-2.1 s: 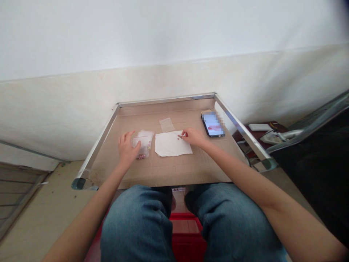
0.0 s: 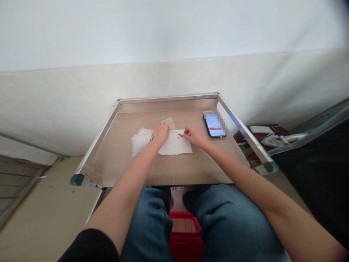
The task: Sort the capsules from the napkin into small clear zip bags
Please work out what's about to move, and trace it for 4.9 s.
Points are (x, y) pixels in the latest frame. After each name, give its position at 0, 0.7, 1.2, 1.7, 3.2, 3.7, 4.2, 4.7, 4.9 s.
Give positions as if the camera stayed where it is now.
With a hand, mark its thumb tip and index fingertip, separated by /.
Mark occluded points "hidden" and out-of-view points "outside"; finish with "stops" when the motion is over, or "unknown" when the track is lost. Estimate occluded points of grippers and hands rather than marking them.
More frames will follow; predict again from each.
small clear zip bag: (168, 123) (161, 118) (167, 120) (175, 122) (174, 133) stops
left hand: (169, 128)/(169, 129) (160, 120)/(161, 120) (161, 121)/(164, 120) (167, 122)/(170, 121) (182, 143)/(179, 129) stops
right hand: (183, 135)/(185, 135) (186, 136)/(186, 136) (183, 127)/(183, 129) (181, 124)/(180, 127) (177, 134)/(177, 136) (178, 132)/(179, 133) (180, 132)/(179, 134) (177, 134)/(177, 137) (176, 135)/(176, 137)

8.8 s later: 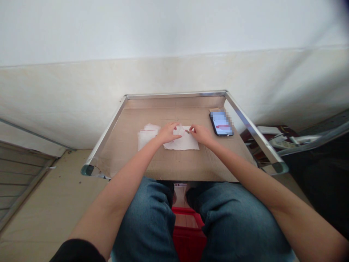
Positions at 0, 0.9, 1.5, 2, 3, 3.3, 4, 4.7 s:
small reddish-brown capsule: (187, 132) (187, 131) (187, 131) (187, 131) (182, 127) (182, 130) (181, 137) (178, 139)
left hand: (181, 136)/(180, 125) (181, 136)/(180, 125) (180, 136)/(180, 125) (180, 136)/(179, 125) (181, 135)/(179, 124) (182, 134)/(179, 123) (179, 124)/(176, 128) (178, 122)/(177, 125)
right hand: (190, 131)/(190, 131) (188, 131)/(190, 130) (189, 132)/(190, 132) (189, 131)/(191, 132) (182, 128)/(184, 131) (181, 130)/(182, 132) (187, 124)/(185, 122) (186, 124)/(185, 128)

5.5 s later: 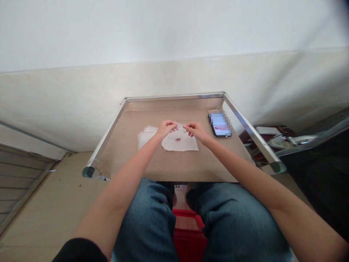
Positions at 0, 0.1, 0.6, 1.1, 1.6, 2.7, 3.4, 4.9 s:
small clear zip bag: (178, 133) (178, 133) (179, 134) (180, 135) (178, 135) (179, 131) (178, 130) (151, 141)
left hand: (178, 124)/(178, 127) (179, 125)/(179, 127) (179, 126)/(178, 127) (183, 128)/(182, 129) (181, 126)/(181, 128) (180, 123)/(180, 126) (176, 121)/(178, 124) (145, 138)/(141, 133)

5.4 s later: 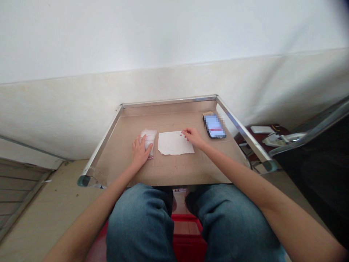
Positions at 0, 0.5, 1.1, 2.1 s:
left hand: (151, 144)/(146, 135) (155, 136)/(151, 129) (197, 164)/(193, 163) (194, 170)/(195, 162)

